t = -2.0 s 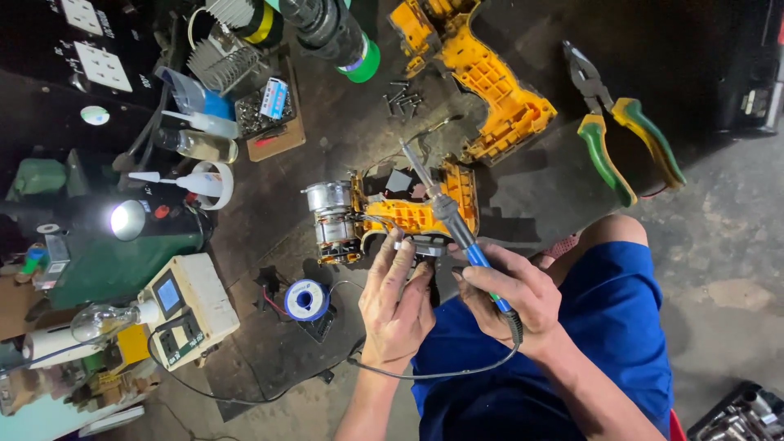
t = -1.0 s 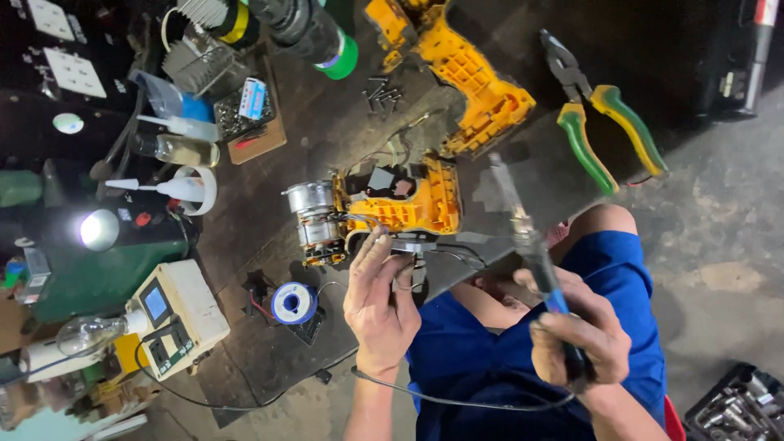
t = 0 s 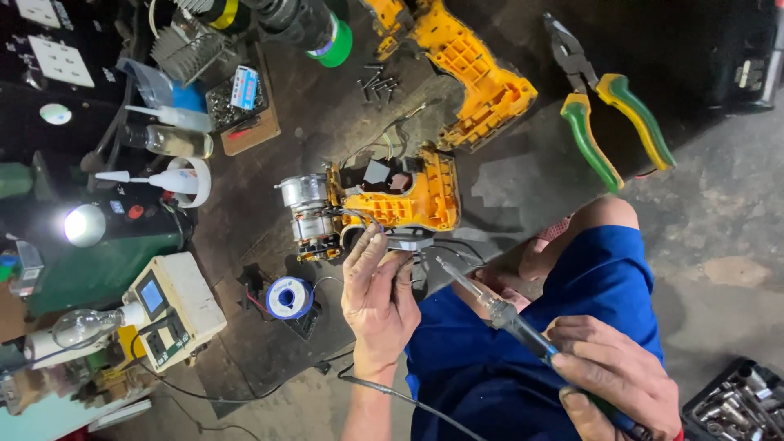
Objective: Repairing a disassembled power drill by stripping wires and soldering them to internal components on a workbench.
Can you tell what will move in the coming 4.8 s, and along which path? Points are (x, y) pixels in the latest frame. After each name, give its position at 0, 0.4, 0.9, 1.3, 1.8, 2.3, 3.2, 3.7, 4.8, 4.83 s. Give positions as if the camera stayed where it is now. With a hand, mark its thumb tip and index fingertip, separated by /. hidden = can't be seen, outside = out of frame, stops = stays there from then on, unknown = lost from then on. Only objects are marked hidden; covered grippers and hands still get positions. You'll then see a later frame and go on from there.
blue-handled soldering iron: (517, 327) (494, 313) (491, 308) (491, 307) (481, 307) (473, 310) (474, 312) (482, 329) (451, 206) (450, 205)
drill controller board with metal heatsink and wires: (408, 245) (408, 244) (408, 244) (409, 243) (410, 244) (403, 251) (396, 247) (389, 248) (396, 246) (398, 244)
left hand: (405, 262)/(404, 250) (404, 265)/(404, 251) (405, 264)/(403, 250) (405, 263)/(407, 250) (406, 264)/(409, 249) (406, 271)/(404, 259) (415, 262)/(390, 267) (385, 254)/(378, 256) (395, 295)/(363, 272) (409, 306)/(374, 282)
right hand: (561, 384)/(559, 356) (529, 348)/(528, 328) (528, 334)/(525, 320) (525, 340)/(524, 321) (545, 329)/(513, 327) (504, 340)/(501, 329) (504, 333)/(495, 329) (514, 370)/(505, 351) (431, 256)/(436, 244) (431, 255)/(433, 243)

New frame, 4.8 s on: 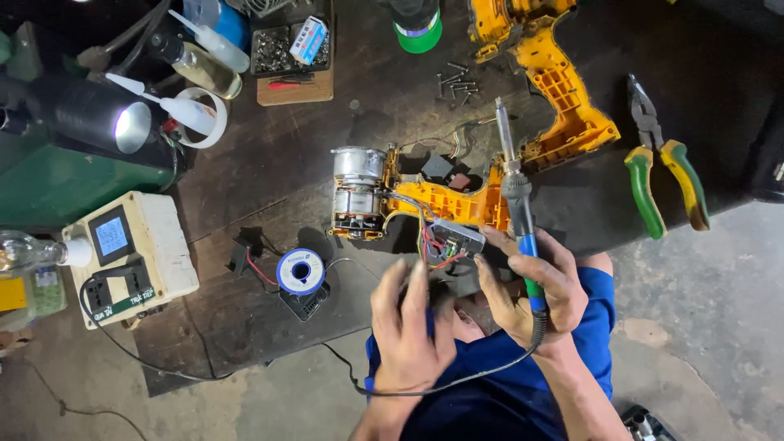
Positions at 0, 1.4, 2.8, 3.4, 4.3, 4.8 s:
blue-handled soldering iron: (521, 214) (524, 227) (588, 348) (594, 367) (571, 359) (547, 273)
left hand: (449, 303)/(424, 272) (443, 284)/(442, 279) (446, 267)/(441, 267) stops
right hand: (483, 258)/(497, 246) (473, 264)/(517, 275) outside/(612, 375) outside/(630, 414) (607, 393)/(593, 372) (524, 307)/(551, 303)

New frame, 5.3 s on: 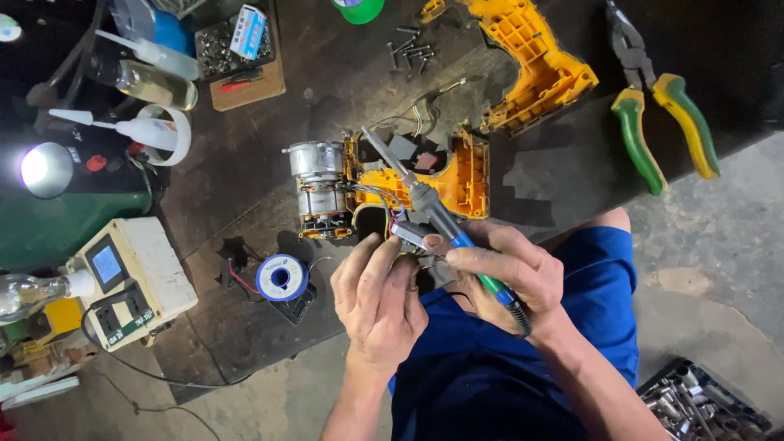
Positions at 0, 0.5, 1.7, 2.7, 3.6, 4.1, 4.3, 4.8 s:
blue-handled soldering iron: (441, 217) (443, 217) (589, 344) (507, 317) (503, 320) (499, 321) stops
strand of solder wire: (323, 258) (323, 258) (323, 258) (323, 258) (323, 258) (323, 258) (323, 258) (347, 271)
left hand: (405, 270)/(414, 257) (416, 279)/(424, 259) (421, 268)/(416, 244) (415, 262)/(410, 242) (418, 266)/(417, 247) (389, 279)/(387, 273) (410, 288)/(397, 271) (408, 306)/(410, 304)
right hand: (440, 265)/(454, 259) (452, 257)/(450, 253) (617, 389)/(610, 382) (537, 351)/(536, 329) (520, 347)/(528, 329) (545, 370)/(523, 333) (547, 375)/(521, 330) (535, 367)/(513, 334)

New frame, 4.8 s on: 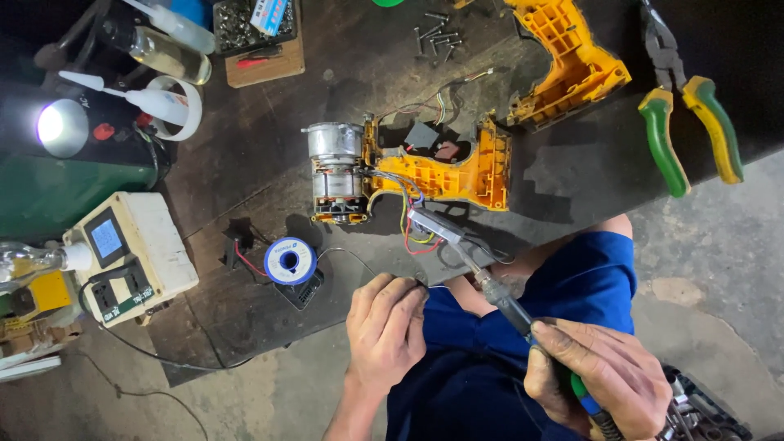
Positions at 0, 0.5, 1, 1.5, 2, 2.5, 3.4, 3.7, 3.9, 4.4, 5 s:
strand of solder wire: (356, 257) (354, 258) (355, 259) (335, 261) (334, 257) stops
left hand: (419, 294)/(422, 293) (422, 296)/(425, 291) (422, 298)/(420, 295) (400, 276)/(410, 277) (418, 260)/(418, 252) (416, 258)/(419, 250) (418, 256)/(424, 247) (419, 255)/(425, 245) (415, 254)/(423, 246) (418, 254)/(423, 245) (420, 248)/(426, 243)
right hand: (553, 358)/(531, 324) (552, 357)/(541, 330) (535, 339)/(540, 332) (545, 351)/(539, 331) (538, 353)/(537, 330) (539, 353)/(535, 332) (533, 352)/(538, 332) (528, 352)/(536, 329) (536, 356)/(538, 329) (559, 369)/(538, 328) (553, 361)/(533, 330)

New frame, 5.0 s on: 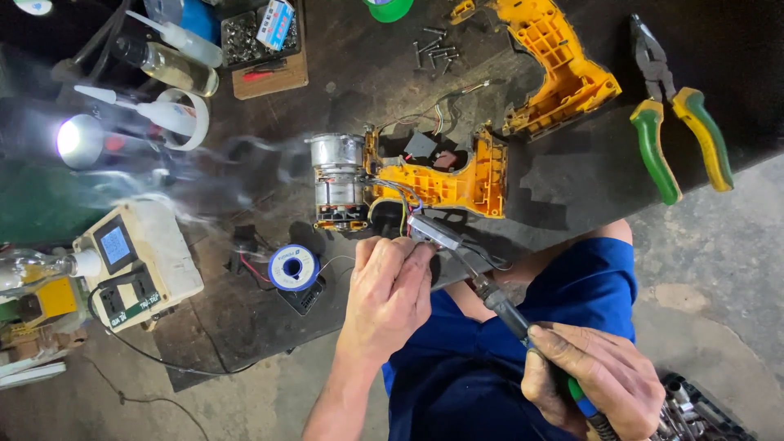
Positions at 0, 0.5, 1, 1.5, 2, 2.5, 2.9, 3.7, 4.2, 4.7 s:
strand of solder wire: (339, 257) (332, 280) stops
left hand: (421, 253)/(427, 248) (411, 253)/(417, 245) (410, 259)/(411, 254) (413, 251)/(402, 253) (417, 251)/(403, 254) (420, 256)/(411, 260) (407, 266)/(404, 260) (425, 265)/(428, 259) (437, 264)/(434, 260) (432, 267)/(445, 249)
right hand: (551, 362)/(531, 332) (552, 361)/(533, 331) (527, 354)/(533, 329) (526, 347)/(534, 334) (529, 344)/(536, 334) (524, 350)/(537, 332) (532, 335)/(538, 335) (523, 351)/(533, 341) (523, 351)/(532, 334) (529, 350)/(533, 335)

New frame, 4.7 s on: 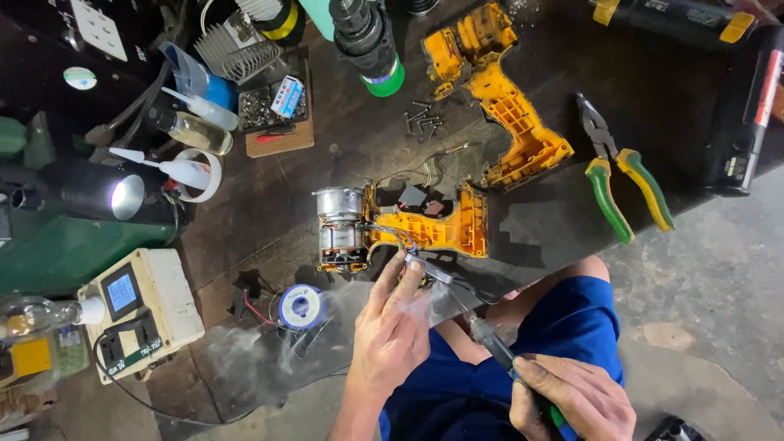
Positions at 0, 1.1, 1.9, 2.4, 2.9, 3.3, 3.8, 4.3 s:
blue-handled soldering iron: (500, 350) (574, 379) (612, 369) (647, 360) (630, 365) (617, 367) (612, 364) (613, 358)
left hand: (423, 302)/(434, 285) (426, 302)/(426, 293) (429, 299)/(430, 289) (428, 297)/(429, 287) (431, 298)/(431, 287) (430, 300)/(429, 287) (433, 300)/(431, 290) (443, 309)/(419, 281)
right hand: (515, 378)/(516, 362) (579, 399)/(560, 387) unknown

